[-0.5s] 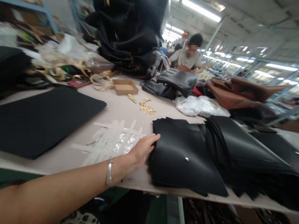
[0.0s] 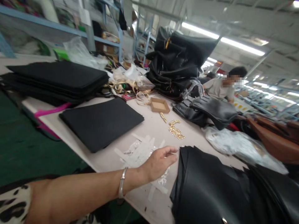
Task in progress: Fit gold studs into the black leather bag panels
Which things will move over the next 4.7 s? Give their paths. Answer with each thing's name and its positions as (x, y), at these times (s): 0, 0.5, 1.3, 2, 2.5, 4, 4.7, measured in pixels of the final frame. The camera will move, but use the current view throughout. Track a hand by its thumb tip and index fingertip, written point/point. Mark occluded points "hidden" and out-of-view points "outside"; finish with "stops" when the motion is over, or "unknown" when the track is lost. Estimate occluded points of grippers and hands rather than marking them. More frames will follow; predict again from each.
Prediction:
handful of gold stud fittings: (163, 117) (163, 117) (160, 118) (158, 118) (157, 122) (162, 125) (166, 126)
left hand: (180, 155)/(181, 150) (104, 110)/(108, 111) (153, 100)/(155, 104) (155, 110)/(157, 111) (156, 111)/(158, 114) unknown

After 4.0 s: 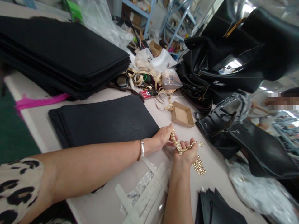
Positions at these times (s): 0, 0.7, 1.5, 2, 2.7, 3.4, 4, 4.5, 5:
handful of gold stud fittings: (179, 146) (185, 149) (195, 153) (187, 152) (180, 141) (182, 153) (181, 155) (180, 154) (176, 154)
right hand: (197, 140)/(193, 140) (202, 143)/(200, 143) (215, 145)/(208, 142) (208, 136)/(196, 136) (186, 134)/(188, 130) (186, 155)/(185, 146) (185, 155)/(185, 150) (184, 156)/(183, 150) (179, 156)/(180, 154)

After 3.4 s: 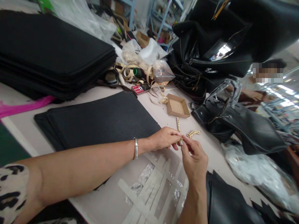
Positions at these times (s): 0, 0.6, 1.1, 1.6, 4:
handful of gold stud fittings: (179, 142) (178, 144) (178, 144) (174, 144) (31, 149)
left hand: (181, 139)/(185, 143) (181, 142)/(184, 145) (178, 141)/(182, 144) (181, 140)/(180, 140) (79, 143)/(94, 139)
right hand: (183, 143)/(182, 135) (182, 144)/(182, 139) (181, 145)/(180, 139) (177, 145)/(178, 144) (163, 143)/(164, 137)

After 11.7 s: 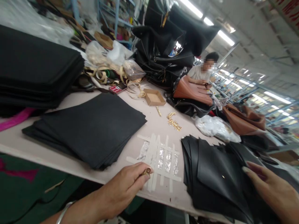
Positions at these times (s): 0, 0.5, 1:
black leather panel: (93, 128) (93, 128) (100, 132)
handful of gold stud fittings: (147, 172) (101, 171) (45, 170)
left hand: (149, 174)/(149, 184) (123, 175)/(134, 177) (64, 159)/(69, 154)
right hand: (242, 168)/(242, 165) (135, 168)/(126, 169) (110, 122)/(110, 123)

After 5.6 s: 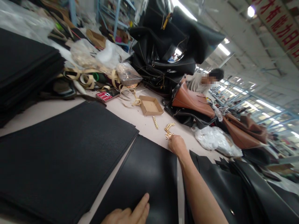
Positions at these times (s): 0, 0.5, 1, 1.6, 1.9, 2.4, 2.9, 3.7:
right hand: (168, 142)/(171, 140) (164, 144)/(167, 140) (166, 140)/(169, 138) (152, 202)/(148, 204) (151, 197)/(147, 200) (151, 197)/(148, 203) (151, 200)/(148, 205) (151, 196)/(152, 198)

